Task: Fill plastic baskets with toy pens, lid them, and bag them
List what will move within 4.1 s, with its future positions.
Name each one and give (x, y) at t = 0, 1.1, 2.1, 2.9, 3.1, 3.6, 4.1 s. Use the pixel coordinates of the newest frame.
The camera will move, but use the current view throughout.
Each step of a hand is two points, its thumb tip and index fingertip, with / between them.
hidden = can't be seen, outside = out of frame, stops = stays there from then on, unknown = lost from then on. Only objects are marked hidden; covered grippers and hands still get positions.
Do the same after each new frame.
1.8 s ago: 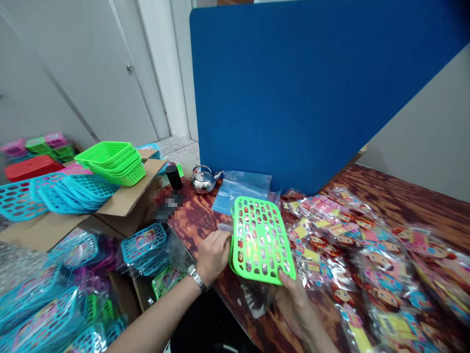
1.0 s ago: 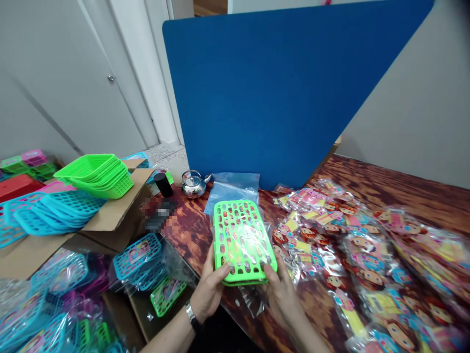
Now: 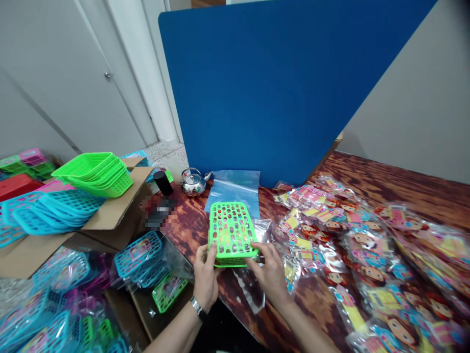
green lidded basket with toy pens: (232, 232) (223, 232) (226, 226) (237, 226) (241, 224) (234, 234) (217, 215)
clear plastic bag: (234, 242) (225, 242) (227, 234) (237, 234) (240, 234) (233, 243) (220, 227)
left hand: (215, 245)/(215, 247) (211, 259)/(207, 245) (211, 246)/(203, 233) (219, 247)/(219, 238) (220, 260)/(222, 249) (216, 234)/(223, 228) (204, 222)/(211, 215)
right hand: (247, 255)/(250, 246) (245, 254)/(242, 253) unknown

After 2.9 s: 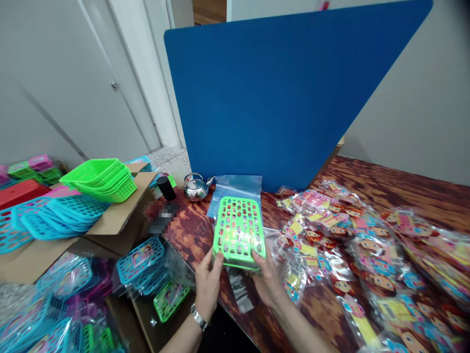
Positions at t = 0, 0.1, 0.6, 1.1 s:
green lidded basket with toy pens: (239, 231) (243, 229) (236, 239) (219, 219)
clear plastic bag: (239, 239) (243, 240) (236, 249) (223, 232)
left hand: (221, 253)/(221, 243) (222, 266)/(225, 255) (218, 239)/(225, 233) (206, 227)/(213, 220)
right hand: (256, 250)/(259, 232) (259, 249)/(263, 232) (260, 257)/(258, 237) (272, 268)/(269, 246)

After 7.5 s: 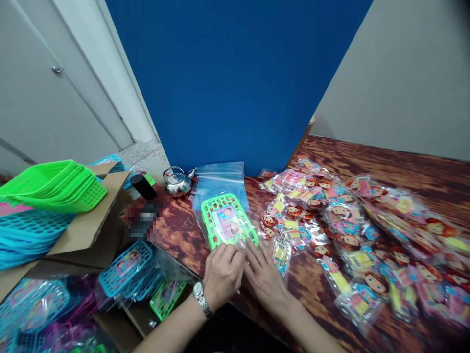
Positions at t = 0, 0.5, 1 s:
green lidded basket with toy pens: (228, 222) (226, 227) (225, 231)
clear plastic bag: (229, 226) (229, 235) (227, 235)
left hand: (242, 259)/(244, 255) (225, 258)/(225, 243) (217, 252)/(211, 237)
right hand: (245, 266)/(234, 252) (254, 235)/(253, 219) (245, 248)/(238, 230)

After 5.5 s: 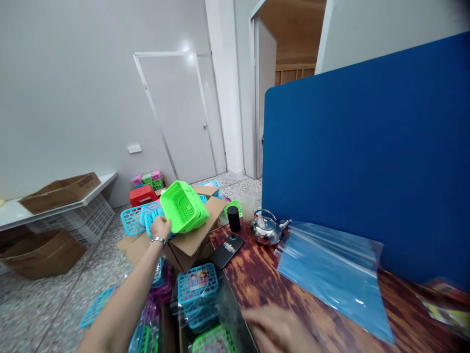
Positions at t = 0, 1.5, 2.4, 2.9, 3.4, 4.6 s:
stack of green baskets: (183, 206) (247, 291) (255, 305) (257, 296) (277, 322) (235, 300)
left hand: (171, 217)/(167, 217) (224, 284)/(225, 265) (230, 297)/(221, 266) (233, 293)/(230, 276) (242, 296)/(236, 274) (217, 303)/(205, 256)
right hand: (254, 328)/(242, 321) (282, 280)/(270, 269) (296, 287)/(283, 255) (284, 264)/(278, 243) (260, 279)/(259, 256) (329, 341)/(325, 346)

